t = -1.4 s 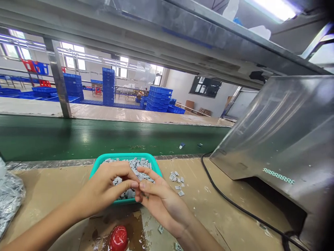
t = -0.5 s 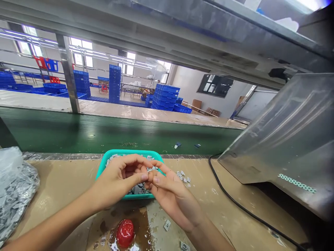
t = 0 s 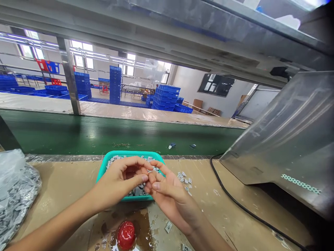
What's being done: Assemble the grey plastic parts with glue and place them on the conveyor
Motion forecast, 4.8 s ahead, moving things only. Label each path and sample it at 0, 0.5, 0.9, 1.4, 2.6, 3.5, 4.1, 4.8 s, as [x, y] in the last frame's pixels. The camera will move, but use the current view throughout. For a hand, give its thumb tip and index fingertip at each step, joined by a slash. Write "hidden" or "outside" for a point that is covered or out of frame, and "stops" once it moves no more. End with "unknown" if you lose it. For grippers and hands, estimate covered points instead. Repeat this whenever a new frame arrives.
dark blue and grey plastic housing: [172, 146] [172, 146] [172, 146] [172, 146] [119, 153] [112, 160] [111, 180] [116, 180]
small grey plastic plate: hidden hidden hidden hidden hidden hidden [135, 178] [153, 212]
left hand: [150, 174]/[153, 171] [147, 169]/[148, 168] [148, 172]/[149, 171] [140, 154]/[142, 152] [121, 145]/[122, 142] [123, 162]/[126, 149] [138, 181]/[138, 168] [136, 180]/[138, 172]
right hand: [154, 184]/[153, 164] [159, 180]/[158, 163] [162, 183]/[162, 165] [174, 165]/[175, 152] [176, 183]/[173, 166] [156, 179]/[147, 180] [139, 182]/[133, 183] [161, 218]/[154, 223]

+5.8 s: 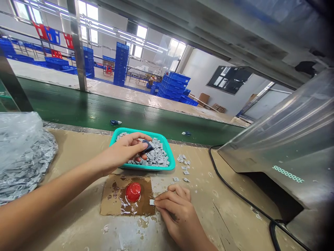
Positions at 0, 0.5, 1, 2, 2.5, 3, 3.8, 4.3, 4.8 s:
dark blue and grey plastic housing: [147, 146] [148, 150] [145, 150] [148, 149] [120, 106] [101, 115] stops
dark blue and grey plastic housing: hidden hidden hidden hidden hidden hidden [145, 157] [136, 176] [119, 159]
small grey plastic plate: [152, 202] [155, 197] [158, 185] [157, 150] hidden hidden hidden hidden hidden
small grey plastic plate: hidden hidden hidden hidden hidden hidden hidden [154, 181] [155, 197]
left hand: [150, 144]/[153, 141] [151, 157]/[155, 146] [153, 154]/[157, 152] [157, 153]/[155, 145] [121, 112]/[123, 117] unknown
right hand: [159, 203]/[153, 208] [164, 197]/[158, 202] [164, 191]/[157, 196] [160, 158]/[156, 154] [160, 137]/[156, 130] [156, 151]/[152, 154] [163, 164]/[153, 163] [161, 182]/[153, 185] [165, 194]/[158, 199]

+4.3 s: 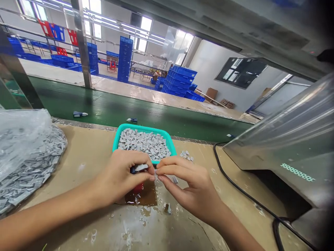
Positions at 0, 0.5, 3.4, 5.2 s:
dark blue and grey plastic housing: [139, 169] [123, 153] hidden hidden
small grey plastic plate: [156, 174] [157, 189] hidden hidden
left hand: [153, 174]/[151, 176] [139, 140]/[140, 141] outside [142, 142]/[151, 136]
right hand: [162, 175]/[154, 177] [166, 187]/[160, 191] [238, 88]/[254, 85] [157, 149]/[154, 153]

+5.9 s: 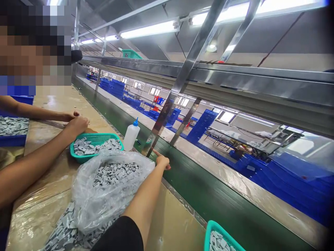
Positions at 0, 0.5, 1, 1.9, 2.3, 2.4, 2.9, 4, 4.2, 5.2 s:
dark blue and grey plastic housing: outside outside outside outside outside outside outside outside outside [167, 179]
left hand: [172, 155]/[171, 157] outside outside outside outside outside outside unknown

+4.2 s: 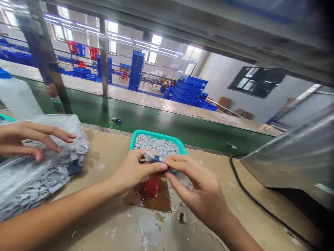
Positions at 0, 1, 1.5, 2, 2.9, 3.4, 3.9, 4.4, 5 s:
dark blue and grey plastic housing: [154, 158] [94, 119] [78, 108] hidden hidden hidden hidden hidden hidden
dark blue and grey plastic housing: hidden hidden hidden hidden [117, 163] [133, 147] [155, 163] [154, 180] [154, 178]
small grey plastic plate: hidden hidden hidden hidden [172, 193] [169, 200] [170, 200] [176, 185] [157, 178]
left hand: [169, 165]/[163, 165] [110, 105]/[106, 101] [117, 119]/[116, 119] [139, 145]/[144, 137] [116, 163]/[126, 155] [122, 151]/[123, 149] [150, 166]/[154, 158] [154, 185]/[153, 182] [159, 184]/[154, 181]

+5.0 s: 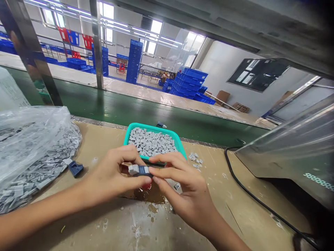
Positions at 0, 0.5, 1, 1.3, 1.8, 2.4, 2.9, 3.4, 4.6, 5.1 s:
dark blue and grey plastic housing: [140, 170] [119, 104] [113, 101] [113, 101] [113, 101] [113, 101] [113, 101] [113, 101] hidden hidden
dark blue and grey plastic housing: [161, 126] [161, 126] [161, 126] [147, 107] [162, 146] [145, 157] [156, 156] [154, 168] hidden [94, 104]
small grey plastic plate: hidden hidden hidden hidden [167, 156] [165, 190] [162, 193] [168, 179] hidden hidden
left hand: [150, 176]/[144, 173] [116, 107]/[120, 107] [141, 118]/[142, 115] [142, 114]/[141, 115] [169, 155]/[161, 159] [140, 146]/[146, 145] [148, 152]/[151, 143] [155, 174]/[151, 167] [119, 108]/[118, 104] [145, 114]/[150, 103]
right hand: [158, 175]/[147, 172] [171, 142]/[163, 136] [173, 153]/[163, 154] [171, 154]/[169, 157] [170, 155]/[169, 156] [171, 189]/[166, 191] [167, 192]/[164, 197] [174, 183]/[170, 184] [164, 147]/[160, 151] unknown

